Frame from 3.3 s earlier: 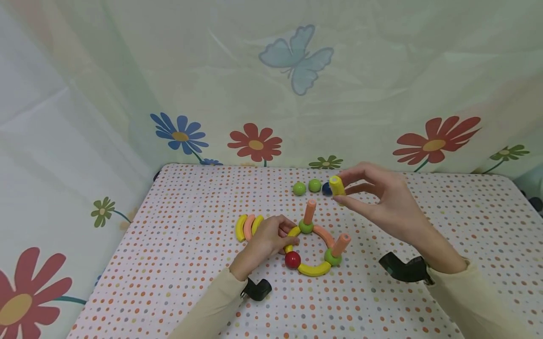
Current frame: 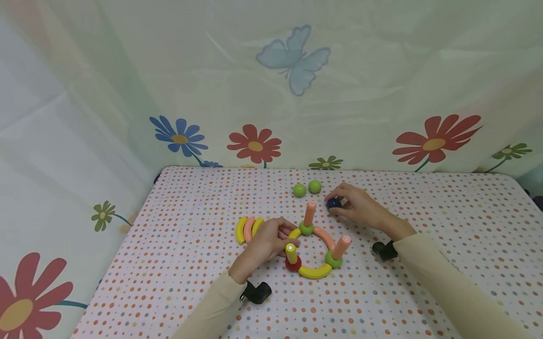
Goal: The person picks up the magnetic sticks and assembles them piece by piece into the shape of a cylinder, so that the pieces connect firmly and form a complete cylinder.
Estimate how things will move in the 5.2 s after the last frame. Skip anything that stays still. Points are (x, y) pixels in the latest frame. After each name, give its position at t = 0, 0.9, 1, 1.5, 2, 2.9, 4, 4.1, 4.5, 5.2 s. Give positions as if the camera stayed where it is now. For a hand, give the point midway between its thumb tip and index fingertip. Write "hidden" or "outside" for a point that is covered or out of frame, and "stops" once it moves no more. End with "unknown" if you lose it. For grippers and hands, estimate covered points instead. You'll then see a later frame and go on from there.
dark blue magnetic ball: (333, 203) (342, 204) (338, 195) (314, 195) (315, 198) stops
green magnetic ball: (315, 187) (315, 187) (315, 187) hidden hidden hidden (364, 213) (366, 212) (353, 230) (349, 233)
right hand: (340, 206) (346, 209) (342, 201) (321, 203) (319, 201) (328, 195) (369, 221) (370, 221) (359, 245) (353, 243)

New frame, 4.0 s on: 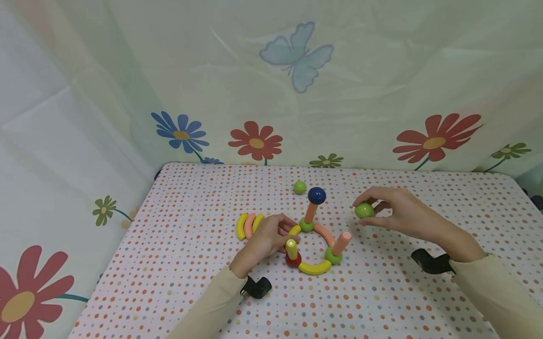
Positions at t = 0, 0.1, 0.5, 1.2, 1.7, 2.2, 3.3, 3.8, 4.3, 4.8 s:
green magnetic ball: (364, 211) (366, 209) (353, 227) (348, 230) stops
green magnetic ball: (300, 187) (300, 187) (300, 187) (300, 187) (300, 187) (300, 187) (301, 189) (283, 197) (283, 232) (290, 241)
left hand: (309, 234) (309, 234) (309, 233) (309, 234) (310, 234) (308, 234) (316, 191) (302, 202) (301, 237) (309, 248)
right hand: (369, 219) (370, 218) (359, 241) (352, 239) (336, 212) (318, 214) (349, 239) (348, 239) (347, 239) (348, 250)

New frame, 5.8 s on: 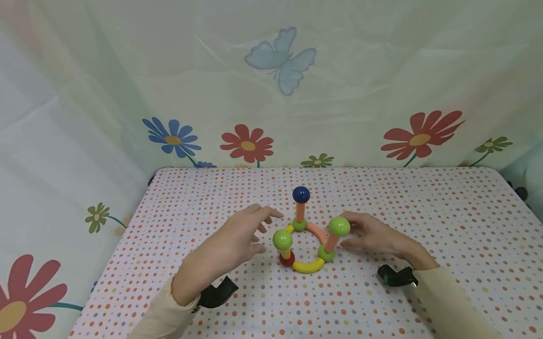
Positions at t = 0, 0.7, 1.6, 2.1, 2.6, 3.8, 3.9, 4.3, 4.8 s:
yellow straight magnetic stick: (286, 253) (286, 253) (286, 253) (286, 253) (286, 253) (286, 253) (286, 253) (286, 249) (286, 219)
dark blue magnetic ball: (301, 195) (301, 195) (301, 196) (304, 196) (304, 196) (304, 196) (304, 196) (304, 197) (334, 206)
green magnetic ball: (339, 227) (339, 227) (339, 227) (339, 227) (339, 227) (339, 227) (339, 227) (340, 228) (321, 249)
green magnetic ball: (283, 240) (283, 240) (283, 240) (283, 240) (284, 234) (283, 233) (283, 233) (283, 234) (287, 203)
yellow curved magnetic stick: hidden (262, 226) (280, 206) (279, 208) (289, 200) (283, 208) (283, 208) (284, 208) (310, 195)
left hand: (285, 234) (275, 229) (298, 205) (295, 201) (295, 202) (286, 245) (294, 254) (308, 251) (300, 232)
right hand: (345, 233) (309, 199) (311, 201) (304, 205) (293, 244) (341, 199) (333, 213) (311, 227) (331, 233)

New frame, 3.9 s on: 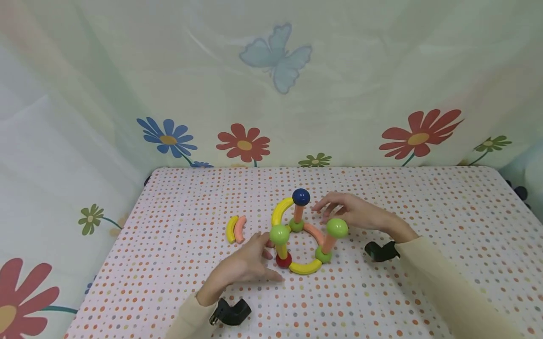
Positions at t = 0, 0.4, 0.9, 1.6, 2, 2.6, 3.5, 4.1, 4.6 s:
yellow straight magnetic stick: (282, 250) (282, 251) (283, 220) (294, 210) stops
dark blue magnetic ball: (301, 197) (301, 197) (331, 207) (331, 227) stops
green magnetic ball: (337, 229) (337, 229) (317, 250) (283, 240) (283, 240) (283, 240) (283, 240) (283, 240) (283, 231)
green magnetic ball: (279, 234) (280, 235) (283, 204) (298, 193) stops
yellow curved magnetic stick: (280, 208) (280, 209) (306, 195) (321, 204) stops
pink curved magnetic stick: (239, 229) (239, 229) (239, 229) (239, 229) (244, 227) (249, 226) (275, 203) (273, 208) (275, 204)
left hand: (291, 255) (304, 252) (297, 233) (298, 214) (262, 210) (263, 228) (298, 200) (292, 200) (293, 200)
right hand: (331, 214) (308, 228) (328, 234) (343, 204) (308, 194) (305, 198) (307, 197) (292, 230) (290, 245)

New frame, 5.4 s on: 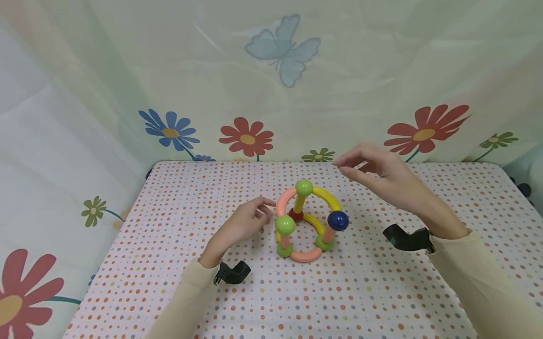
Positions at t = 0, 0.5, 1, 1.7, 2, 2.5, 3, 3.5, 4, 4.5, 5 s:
yellow straight magnetic stick: (300, 203) (300, 203) (308, 205) (327, 233) hidden hidden hidden hidden hidden hidden hidden
dark blue magnetic ball: (338, 220) (338, 220) (338, 230) (281, 231) (280, 230) (280, 230) (280, 230) (280, 230) (280, 230) (281, 229) (280, 225)
green magnetic ball: (285, 225) (285, 225) (285, 221) (296, 187) stops
green magnetic ball: (304, 187) (304, 187) (314, 189) (330, 221) stops
yellow curved magnetic stick: (328, 196) (328, 196) (335, 202) (310, 238) stops
pink curved magnetic stick: (283, 200) (283, 200) (290, 196) (321, 195) stops
yellow curved magnetic stick: (234, 224) (234, 224) (234, 224) (234, 224) (234, 224) (236, 218) (261, 201) (274, 190) (275, 197) stops
left hand: (287, 213) (306, 246) (303, 242) (307, 213) (295, 210) (248, 216) (275, 203) (293, 192) stops
right hand: (347, 176) (319, 215) unknown

